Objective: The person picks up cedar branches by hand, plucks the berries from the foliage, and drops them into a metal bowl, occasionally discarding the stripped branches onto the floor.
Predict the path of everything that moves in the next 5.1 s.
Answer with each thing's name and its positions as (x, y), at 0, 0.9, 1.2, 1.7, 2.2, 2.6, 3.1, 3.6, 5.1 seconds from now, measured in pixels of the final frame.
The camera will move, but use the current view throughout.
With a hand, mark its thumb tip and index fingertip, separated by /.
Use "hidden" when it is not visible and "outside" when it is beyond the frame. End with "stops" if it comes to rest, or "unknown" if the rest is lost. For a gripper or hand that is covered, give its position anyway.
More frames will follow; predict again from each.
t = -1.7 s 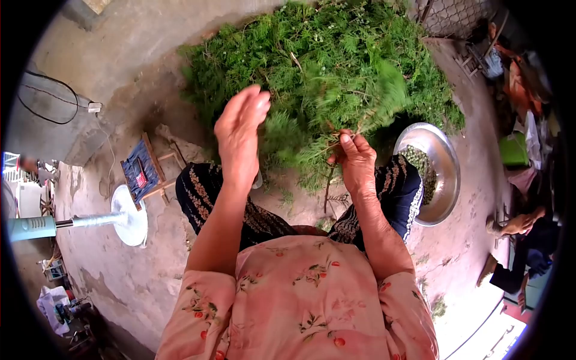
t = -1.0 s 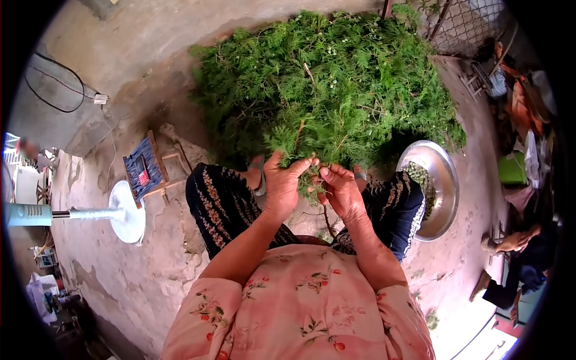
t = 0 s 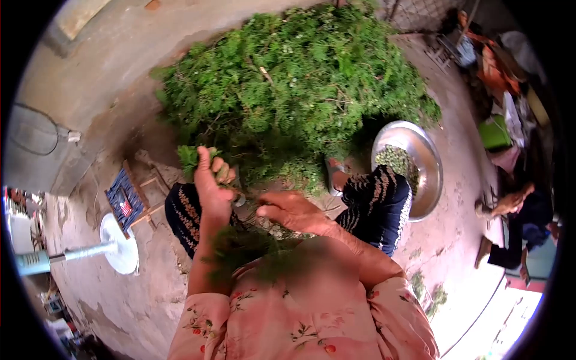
forked cedar branch: (248, 225) (429, 276) (400, 295) hidden hidden hidden hidden hidden hidden
small cedar sprig: hidden hidden hidden hidden (325, 143) (313, 139) (262, 143) (262, 172) (232, 167)
left hand: (197, 148)/(212, 155) (193, 117)/(196, 119) (192, 107)/(195, 107) (226, 89)/(231, 89) (242, 88)/(248, 88) (260, 101)/(262, 103) (271, 145)/(269, 156) (271, 181)/(271, 181) (212, 171)/(220, 167)
right hand: (261, 209)/(266, 207) (433, 286)/(440, 286) (454, 256)/(453, 255) (331, 169)/(330, 164) (330, 157)/(328, 151) (329, 139)/(327, 135) (282, 162)/(279, 156) (272, 177)/(275, 166) (388, 142)/(385, 139)

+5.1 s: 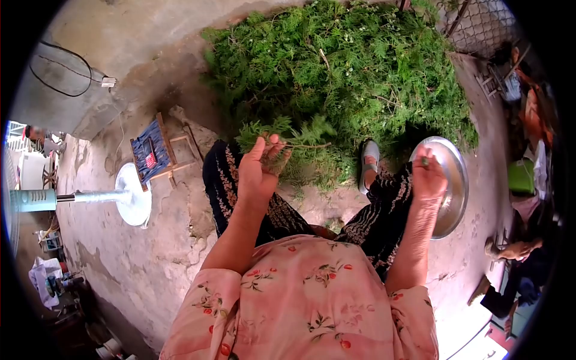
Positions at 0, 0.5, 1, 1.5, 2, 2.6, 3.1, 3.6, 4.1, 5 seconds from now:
small cedar sprig: (281, 139) (293, 145) (318, 127) hidden hidden hidden hidden hidden hidden hidden
fan-shaped cedar branch: hidden hidden hidden hidden (326, 140) (320, 90) (338, 47) (338, 50) (328, 50) (327, 47)
left hand: (259, 139)/(268, 137) (271, 142)/(278, 140) (291, 108)/(294, 109) (267, 62)/(270, 64) (281, 58)/(284, 60) (317, 72)/(318, 69) (326, 73)/(330, 72) (320, 68)/(321, 69) (339, 76)/(330, 80) (332, 68)/(333, 67)
right hand: (434, 154)/(432, 150) (463, 184)/(466, 178) (348, 143)/(355, 148) (358, 194)/(359, 193) (340, 164)/(339, 163) (351, 115)/(348, 114) (367, 66)/(366, 62) (355, 69)/(356, 61) (356, 62)/(357, 54) (340, 73)/(341, 67)

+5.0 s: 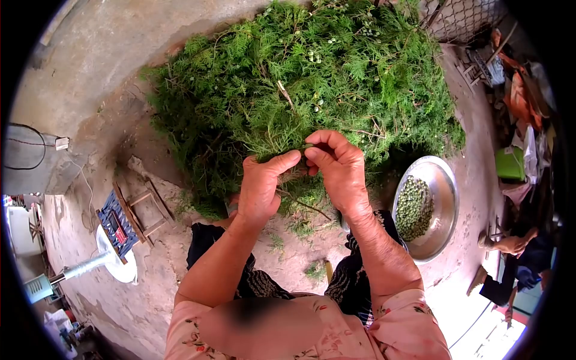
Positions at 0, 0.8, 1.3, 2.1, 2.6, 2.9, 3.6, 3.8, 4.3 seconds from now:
fan-shaped cedar branch: (281, 147) (286, 141) (287, 137) (304, 154) (273, 137) (285, 162) (396, 323) hidden hidden
left hand: (295, 152)/(296, 143) (286, 148)/(286, 136) (310, 167)/(306, 154) (291, 156)/(291, 139) (239, 130)/(253, 124) (229, 128)/(231, 122) (240, 127)/(239, 121) (246, 126)/(247, 119) (249, 124)/(253, 118)
right hand: (308, 151)/(309, 139) (325, 139)/(318, 134) (337, 138)/(340, 135) (355, 133)/(349, 139) (291, 185)/(294, 180) (350, 182)/(351, 180) (409, 240)/(410, 244) (386, 142)/(387, 140) (363, 93)/(364, 90)

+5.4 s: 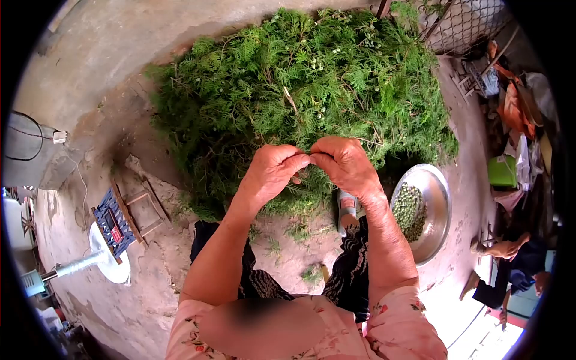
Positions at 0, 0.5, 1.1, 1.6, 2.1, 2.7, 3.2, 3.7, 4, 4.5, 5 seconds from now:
thin cedar twig with berries: (304, 166) (297, 164) (307, 141) (307, 144) (305, 153) (312, 149) (322, 157) (263, 142) (225, 139) (206, 128) (196, 128)
long cedar branch with woody stem: (295, 111) (295, 111) (295, 111) (295, 111) (295, 111) (295, 111) (295, 111) (295, 111) (295, 111) (295, 111) (302, 120)
left hand: (308, 159)/(307, 162) (299, 142)/(302, 148) (292, 140)/(297, 137) (296, 142)/(303, 137) (309, 157)/(310, 155) (304, 146)/(301, 149) (315, 158)/(314, 157) (268, 148)/(268, 134) (227, 138)/(227, 129) (204, 131)/(205, 128) (194, 129)/(198, 126)
right hand: (313, 159)/(315, 154) (304, 152)/(307, 143) (349, 127)/(341, 119) (326, 144)/(324, 135) (318, 154)/(314, 144) (335, 137)/(327, 139) (345, 141)/(331, 151) (422, 197)/(423, 199) (419, 187)/(419, 186) (293, 156)/(297, 155) (303, 144)/(303, 147)

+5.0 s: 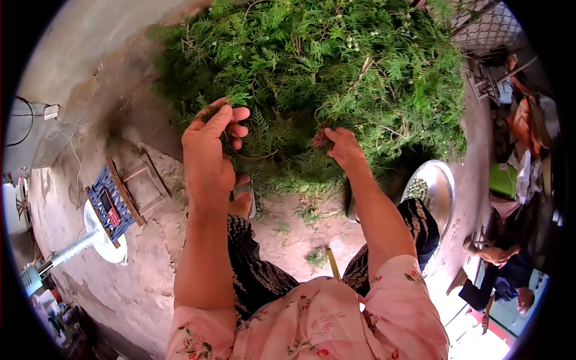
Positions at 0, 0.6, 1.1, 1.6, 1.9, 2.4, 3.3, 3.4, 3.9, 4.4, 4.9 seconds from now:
thin cedar twig with berries: (225, 104) (263, 192) (294, 283) hidden hidden hidden hidden hidden hidden hidden hidden
long cedar branch with woody stem: (337, 103) (392, 192) (340, 300) (275, 278) (281, 310) (266, 322) (298, 331) (303, 326) (303, 336) (309, 345) (308, 343)
left hand: (223, 106)/(226, 101) (276, 198)/(278, 179) (309, 298)/(319, 267) (241, 275)/(277, 259) (223, 301)/(243, 285) (231, 311)/(239, 294) (307, 322)/(304, 308) (309, 315)/(308, 303) (313, 319)/(308, 309) (322, 334)/(321, 323) (320, 319)/(317, 307)
right hand: (331, 128)/(330, 130) (372, 205)/(357, 195) (339, 315)/(323, 301) (360, 311)/(350, 306) (309, 324)/(293, 298) (291, 321)/(288, 305) (286, 321)/(286, 316) (287, 322)/(287, 316) (336, 314)/(341, 302) (339, 317)/(328, 310) (324, 331)/(325, 320)

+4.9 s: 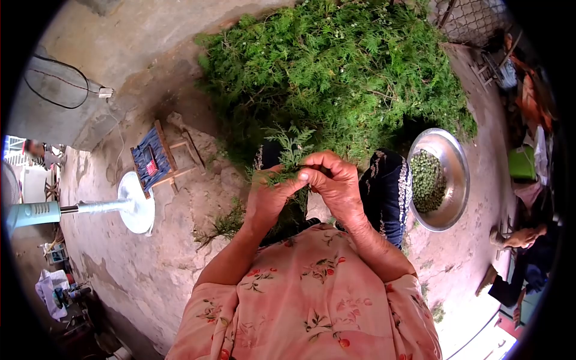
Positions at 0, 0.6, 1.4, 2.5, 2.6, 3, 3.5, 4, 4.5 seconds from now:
long cedar branch with woody stem: (284, 175) (283, 170) (300, 169) (345, 162) (343, 160) (339, 163) (395, 160) (450, 218) (408, 297)
left hand: (303, 178)/(302, 171) (285, 170)/(288, 164) (312, 182)/(310, 177) (397, 152)/(381, 119) (368, 138)/(358, 108) (334, 178)/(339, 165) (330, 172)/(335, 170) (326, 158)/(334, 157) (259, 109)/(269, 107)
right hand: (302, 174)/(303, 164) (318, 169)/(312, 155) (384, 151)/(386, 145) (352, 159)/(353, 150) (360, 158)/(356, 151) (367, 159)/(358, 146) (423, 158)/(421, 144) (460, 235)/(459, 230) (433, 302)/(433, 302)

